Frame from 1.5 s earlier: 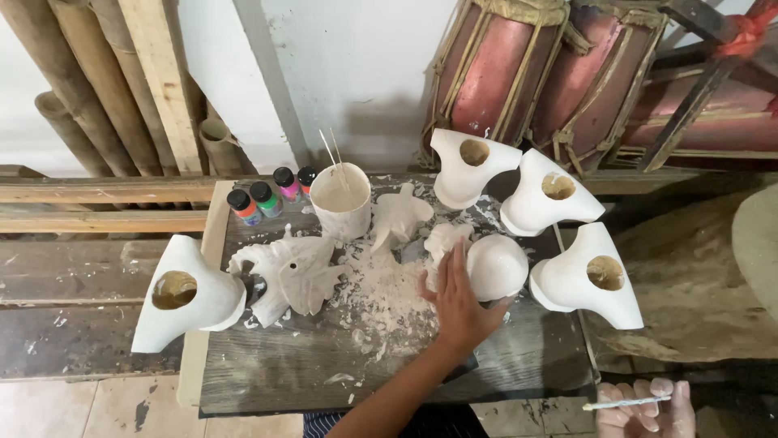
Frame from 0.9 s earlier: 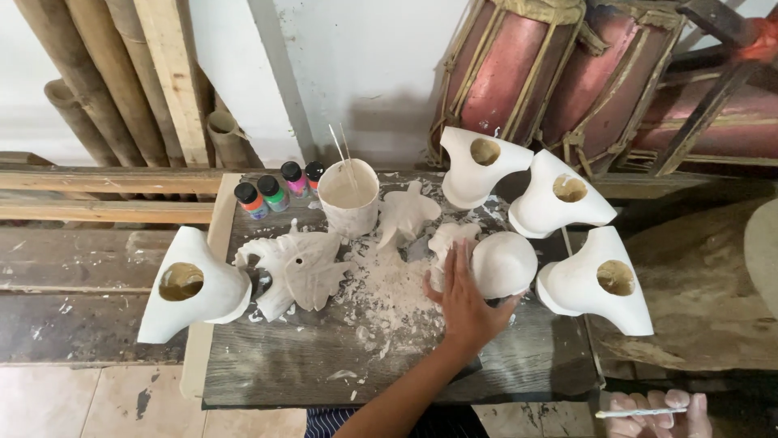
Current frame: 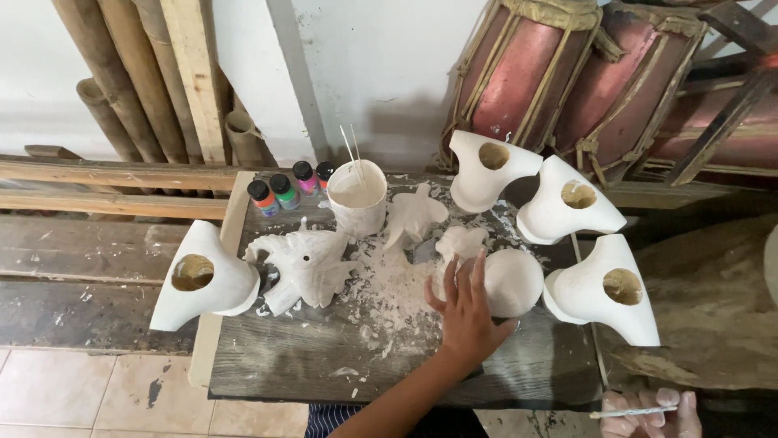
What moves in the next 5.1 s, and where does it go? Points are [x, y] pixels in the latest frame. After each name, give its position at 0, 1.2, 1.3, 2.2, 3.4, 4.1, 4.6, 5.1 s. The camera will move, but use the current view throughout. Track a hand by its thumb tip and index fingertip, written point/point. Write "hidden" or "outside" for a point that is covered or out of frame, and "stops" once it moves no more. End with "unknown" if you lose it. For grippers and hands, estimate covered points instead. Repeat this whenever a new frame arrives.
thin paint-coated paintbrush: [635, 411] [528, 324] [516, 320] [415, 205] [387, 203] stops
large carved white puppet head with curled crest and small hole: [304, 264] [304, 264] [304, 264] [304, 264] [312, 269] [322, 276] [359, 293] [375, 295]
left hand: [517, 326]/[479, 257] [368, 306]/[366, 307] [367, 310]/[361, 310] [339, 318]/[295, 290] [291, 339]/[265, 315] [300, 345]/[271, 319] [322, 354]/[299, 324] [321, 334]/[318, 306]
right hand: [690, 392]/[671, 406] [581, 292]/[559, 304] [566, 286]/[544, 303] [459, 198]/[444, 199] [361, 278]/[356, 267] [382, 292]/[372, 274] [418, 315]/[410, 294] [426, 327]/[421, 309]

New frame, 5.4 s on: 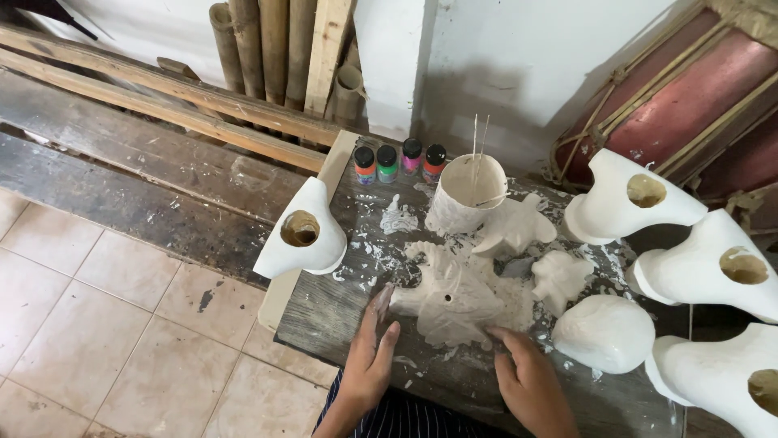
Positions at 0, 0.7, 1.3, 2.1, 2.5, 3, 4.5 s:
thin paint-coated paintbrush: [490, 201] [490, 201] [490, 201] [487, 212] [488, 223] [483, 220] [532, 294]
white paint cup: [467, 193] [467, 193] [467, 193] [467, 199] [474, 216] [475, 211] [463, 196]
left hand: [394, 324]/[391, 288] [395, 316]/[394, 284] [395, 307]/[393, 277] [486, 236]/[435, 155] [480, 247]/[453, 168] [487, 240]/[452, 164] [393, 266]/[384, 231]
right hand: [498, 350]/[489, 328] [500, 331]/[497, 298] [512, 327]/[525, 288] [500, 211]/[496, 201] [480, 226]/[477, 216] [486, 223]/[478, 215] [572, 307]/[563, 297]

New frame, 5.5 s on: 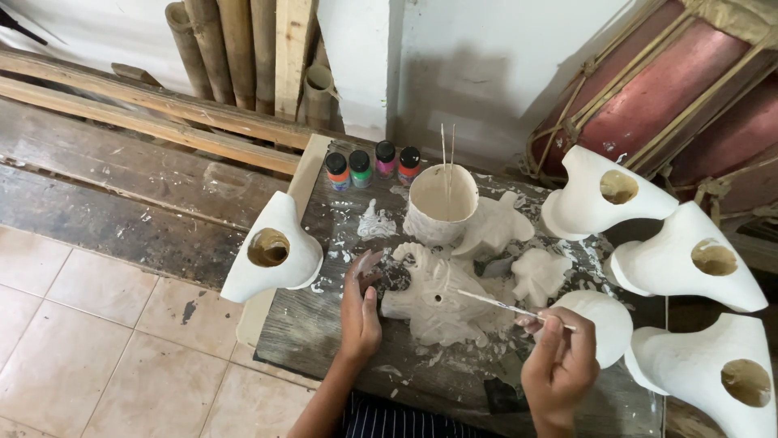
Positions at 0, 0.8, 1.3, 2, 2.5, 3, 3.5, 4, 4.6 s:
thin paint-coated paintbrush: [513, 309] [499, 298] [515, 294] [520, 306] [507, 312] [521, 312] [524, 298] [495, 251] [461, 196]
right hand: [555, 321]/[545, 312] [535, 306]/[529, 300] [556, 303]/[547, 299] [561, 319]/[552, 312] [545, 323]/[539, 314] [560, 322]/[552, 314] [574, 315]/[563, 308] [442, 200]/[447, 213] [474, 184]/[470, 190]

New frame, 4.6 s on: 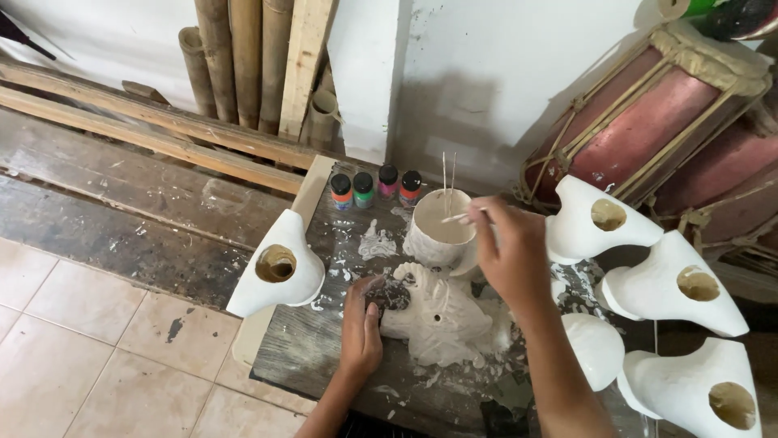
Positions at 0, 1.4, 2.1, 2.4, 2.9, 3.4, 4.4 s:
thin paint-coated paintbrush: [462, 217] [480, 305] [474, 310] [481, 312] [481, 311] [497, 319] [490, 323]
right hand: [474, 206]/[470, 212] [514, 310]/[508, 305] [507, 318]/[500, 311] [517, 320]/[509, 315] [517, 318]/[510, 313] [537, 326]/[530, 322] [531, 332]/[523, 323]

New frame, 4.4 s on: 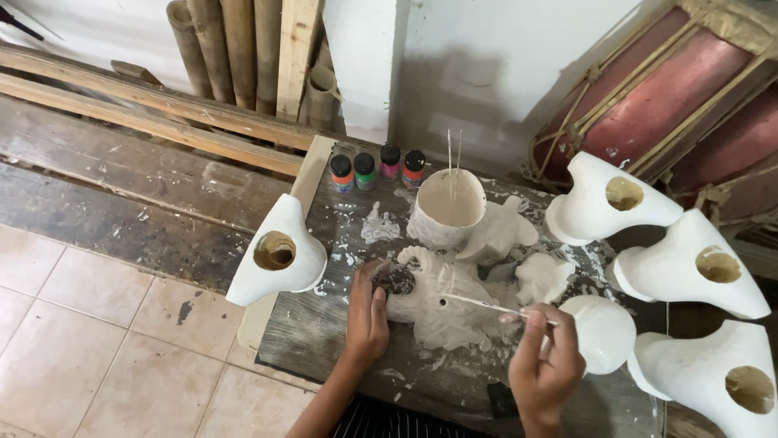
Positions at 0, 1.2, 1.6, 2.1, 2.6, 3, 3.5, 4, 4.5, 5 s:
thin paint-coated paintbrush: [496, 308] [521, 318] [495, 302] [491, 298] [494, 309] [493, 296] [494, 292] [498, 288] [503, 295] [497, 307]
right hand: [539, 317]/[530, 308] [563, 334]/[559, 325] [541, 315]/[532, 309] [532, 310]/[527, 303] [533, 319]/[525, 313] [534, 309]/[527, 302] [530, 301]/[526, 294] [538, 296]/[531, 293] [544, 303]/[534, 299] [538, 317]/[529, 310]

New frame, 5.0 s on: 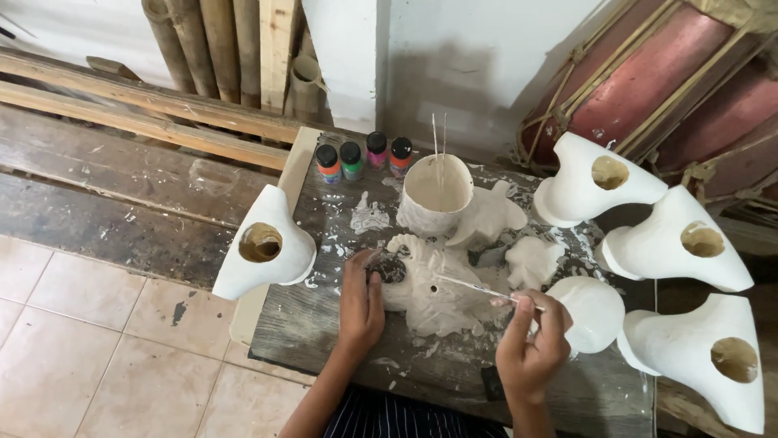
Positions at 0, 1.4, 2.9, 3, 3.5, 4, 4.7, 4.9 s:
thin paint-coated paintbrush: [489, 292] [495, 297] [481, 318] [491, 322] [434, 318] [444, 320] [420, 301] [429, 301]
left hand: [374, 275]/[378, 253] [374, 276]/[380, 254] [366, 282]/[379, 254] [362, 286]/[379, 257] [350, 331]/[358, 287] [357, 337]/[351, 287] stops
right hand: [529, 301]/[520, 294] [533, 309]/[526, 300] [521, 327]/[512, 321] [531, 330]/[525, 323] [459, 324]/[455, 322] [470, 326]/[463, 329] [442, 303]/[440, 307] [452, 301]/[450, 305]

